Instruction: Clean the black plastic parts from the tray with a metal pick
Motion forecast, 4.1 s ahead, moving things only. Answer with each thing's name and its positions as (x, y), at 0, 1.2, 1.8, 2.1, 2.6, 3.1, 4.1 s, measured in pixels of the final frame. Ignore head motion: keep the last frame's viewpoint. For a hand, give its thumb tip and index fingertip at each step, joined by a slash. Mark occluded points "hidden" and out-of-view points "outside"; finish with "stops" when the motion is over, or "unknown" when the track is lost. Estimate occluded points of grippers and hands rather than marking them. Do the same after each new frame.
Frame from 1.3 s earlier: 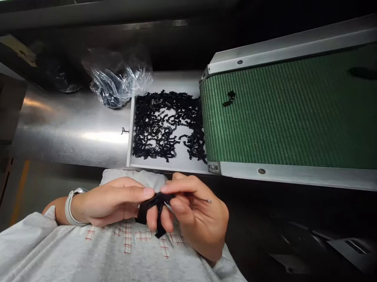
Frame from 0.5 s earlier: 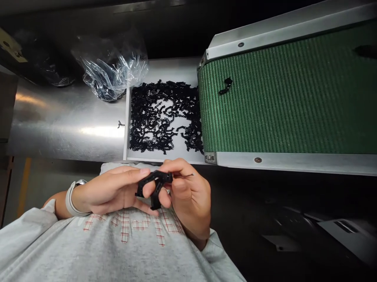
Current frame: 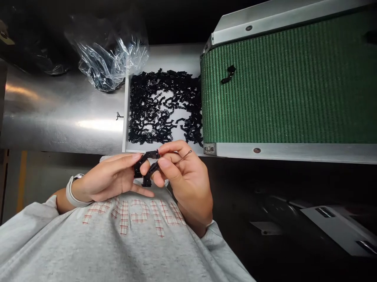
thin metal pick: (183, 157) (162, 157) (166, 160) (165, 158) (163, 155) (166, 159) (174, 151)
pair of curved black plastic parts: (148, 164) (135, 164) (139, 161) (139, 160) (136, 161) (139, 165) (149, 155)
left hand: (146, 151)/(143, 174) (133, 156)/(131, 172) (141, 178)/(134, 167) (132, 162)/(134, 165) (135, 151)/(134, 170) (139, 174)/(139, 176) (146, 169)/(143, 166)
right hand: (157, 155)/(159, 154) (135, 154)/(143, 161) (144, 150)/(146, 159) (144, 147)/(147, 157) (141, 148)/(143, 152) (143, 152)/(144, 156) (163, 145)/(153, 144)

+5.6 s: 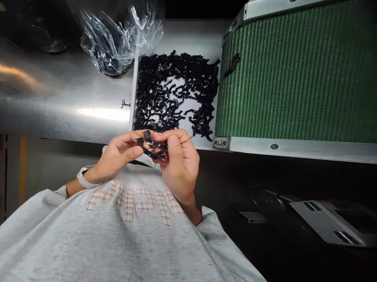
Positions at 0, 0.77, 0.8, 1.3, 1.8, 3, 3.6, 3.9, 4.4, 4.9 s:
thin metal pick: hidden hidden hidden hidden hidden hidden hidden hidden (182, 139) (177, 148)
pair of curved black plastic parts: (152, 146) (121, 30) (123, 17) hidden hidden hidden hidden hidden hidden hidden
pair of curved black plastic parts: hidden hidden hidden hidden hidden (150, 126) (149, 132) (151, 130) (150, 133) (144, 140)
left hand: (142, 147)/(146, 150) (133, 32)/(126, 47) (135, 20)/(128, 33) (123, 41)/(119, 32) (114, 34)/(102, 28) (155, 123)/(155, 123) (153, 131)/(149, 131) (152, 132)/(153, 133) (141, 126)/(148, 142) (137, 144)/(144, 156)
right hand: (169, 134)/(156, 142) (172, 116)/(164, 127) (173, 116)/(165, 127) (163, 127)/(163, 126) (140, 129)/(143, 122) (145, 129)/(146, 127) (149, 132)/(150, 131) (158, 133)/(150, 127) (166, 134)/(162, 133) (162, 145)/(156, 145)

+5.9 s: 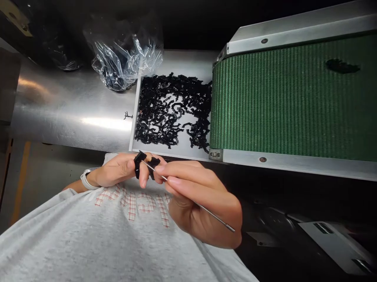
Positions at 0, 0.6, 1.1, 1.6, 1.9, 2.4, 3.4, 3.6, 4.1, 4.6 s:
thin metal pick: (192, 191) (184, 193) (182, 194) (181, 195) (181, 197) (187, 192) (186, 197) stops
left hand: (137, 161)/(139, 192) (136, 160)/(138, 191) (139, 167)/(141, 189) (139, 165)/(141, 188) (141, 165)/(145, 188) stops

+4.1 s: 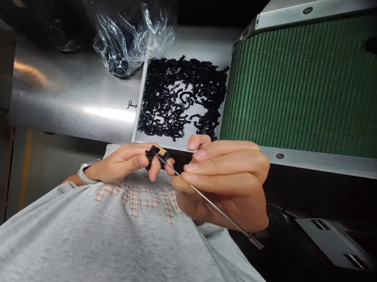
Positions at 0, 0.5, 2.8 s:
thin metal pick: (207, 201) (210, 199) (222, 196)
pair of curved black plastic parts: (157, 157) (159, 155) (156, 148)
left hand: (151, 158)/(151, 185) (150, 158)/(152, 184) (147, 145)/(147, 176)
right hand: (169, 158)/(176, 179) (183, 160)/(178, 180) (203, 167)/(191, 172)

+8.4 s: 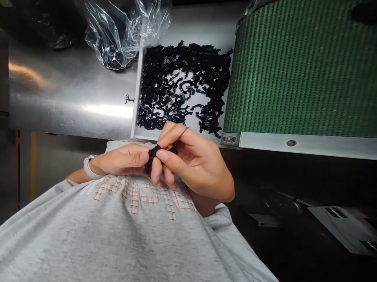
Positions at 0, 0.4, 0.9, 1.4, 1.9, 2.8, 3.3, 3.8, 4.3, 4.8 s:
thin metal pick: (180, 136) (182, 136) (189, 141) (191, 138) (191, 138) (179, 135) (180, 134) (177, 133) (178, 134) (184, 132)
pair of curved black plastic parts: (157, 155) (158, 156) (157, 152) (158, 152) (158, 151) (158, 152) (154, 152) (154, 153) (152, 153) (148, 148)
left hand: (148, 151)/(145, 183) (147, 149)/(143, 183) (146, 144)/(143, 179) (146, 145)/(140, 179) (143, 146)/(139, 178) (149, 147)/(148, 179) (150, 143)/(149, 173) (154, 136)/(151, 170) (155, 154)/(147, 171) (147, 134)/(135, 162)
right hand: (153, 149)/(162, 153) (154, 150)/(166, 151) (165, 147)/(178, 155) (166, 151)/(174, 152) (166, 152)/(173, 151) (158, 146)/(163, 147) (160, 140)/(162, 146) (157, 142)/(163, 144) (152, 142)/(165, 148) (159, 135)/(163, 140)

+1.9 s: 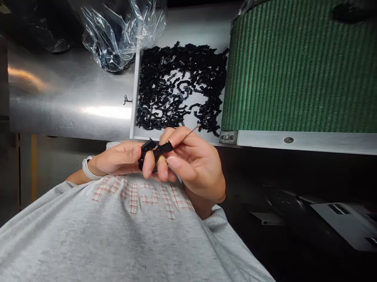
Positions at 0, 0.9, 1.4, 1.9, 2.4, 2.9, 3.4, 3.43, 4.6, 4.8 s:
thin metal pick: (186, 137) (174, 134) (175, 133) (173, 133) (173, 134) (179, 131) (178, 132) (178, 131) hidden hidden
pair of curved black plastic parts: (154, 151) (154, 152) (151, 152) (151, 152) (149, 153) (145, 148) (142, 146) (142, 146) (153, 141) (152, 143)
left hand: (140, 146)/(137, 178) (146, 147)/(145, 179) (146, 143)/(147, 172) (150, 136)/(148, 170) (152, 154)/(145, 171) (143, 135)/(133, 162) (164, 155)/(132, 147) (165, 154)/(132, 147) (149, 149)/(153, 146) (150, 152)/(151, 146)
right hand: (161, 151)/(169, 150) (154, 146)/(159, 147) (156, 140)/(159, 145) (153, 141)/(160, 144) (148, 142)/(162, 147) (155, 135)/(160, 140) (150, 139)/(157, 138) (150, 139)/(157, 138) (156, 133)/(154, 135) (152, 133)/(155, 140)

